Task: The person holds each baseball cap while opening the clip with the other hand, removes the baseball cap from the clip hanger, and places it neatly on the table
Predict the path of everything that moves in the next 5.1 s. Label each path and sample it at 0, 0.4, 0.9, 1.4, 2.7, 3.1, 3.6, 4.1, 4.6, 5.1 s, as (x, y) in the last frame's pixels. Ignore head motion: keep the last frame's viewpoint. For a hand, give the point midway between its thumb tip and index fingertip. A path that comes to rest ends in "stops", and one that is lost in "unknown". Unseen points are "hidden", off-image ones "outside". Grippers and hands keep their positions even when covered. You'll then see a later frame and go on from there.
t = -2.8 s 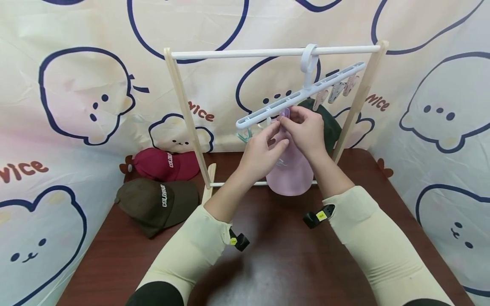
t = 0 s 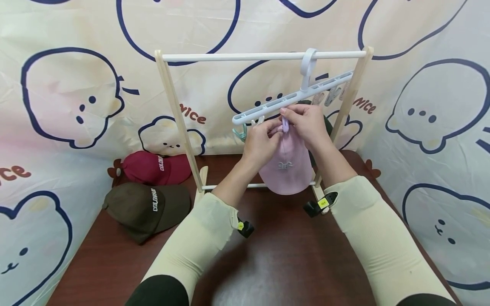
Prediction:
pink baseball cap: (286, 163) (281, 168) (268, 177) (257, 179) (229, 155) (234, 159) (235, 161) stops
pale blue clip hanger: (299, 96) (299, 96) (299, 96) (299, 96) (299, 95) (299, 95) (300, 95) (300, 96) (294, 96) (282, 96)
left hand: (278, 126) (277, 133) (268, 145) (248, 150) (211, 133) (209, 138) (206, 143) (209, 131) (231, 114) (217, 112)
right hand: (275, 110) (275, 111) (275, 113) (274, 113) (273, 112) (273, 112) (273, 113) (273, 113) (265, 116) (261, 118)

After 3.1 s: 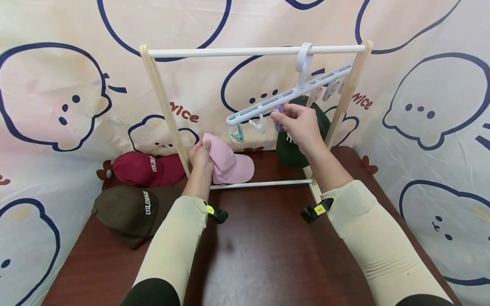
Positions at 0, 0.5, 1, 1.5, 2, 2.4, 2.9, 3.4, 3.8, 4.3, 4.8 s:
pale blue clip hanger: (296, 92) (297, 92) (296, 93) (290, 93) (277, 94) (268, 95) (261, 94) (259, 96) (263, 98) (273, 98) (276, 102)
left hand: (203, 138) (200, 143) (202, 131) (224, 113) (209, 112) (191, 104) (187, 95) (183, 92) (188, 93) (206, 102) (258, 110)
right hand: (268, 111) (269, 111) (269, 112) (260, 115) (256, 116) (289, 104) (313, 87) (317, 93) (323, 99) (330, 108) (311, 122)

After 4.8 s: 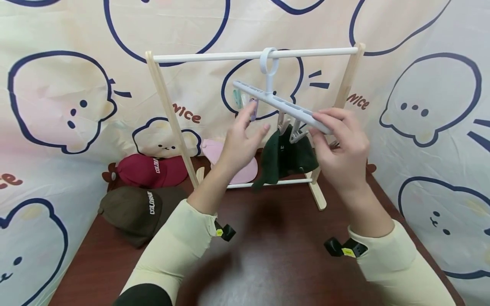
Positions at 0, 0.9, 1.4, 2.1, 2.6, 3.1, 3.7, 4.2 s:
dark green baseball cap: (286, 156) (286, 156) (286, 156) (286, 156) (286, 156) (286, 156) (286, 156) (260, 160)
right hand: (307, 120) (234, 141) (221, 139) (248, 113) (244, 116) stops

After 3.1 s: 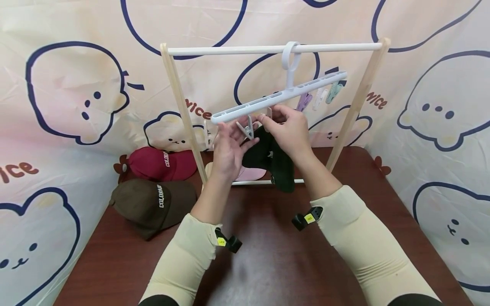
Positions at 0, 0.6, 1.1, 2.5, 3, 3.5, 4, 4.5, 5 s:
dark green baseball cap: (272, 156) (272, 156) (276, 161) (280, 159) (280, 159) (279, 159) (278, 172) (271, 189) hidden
left hand: (231, 118) (240, 133) (252, 123) (264, 126) (263, 125) (264, 126) (265, 143) (258, 163) unknown

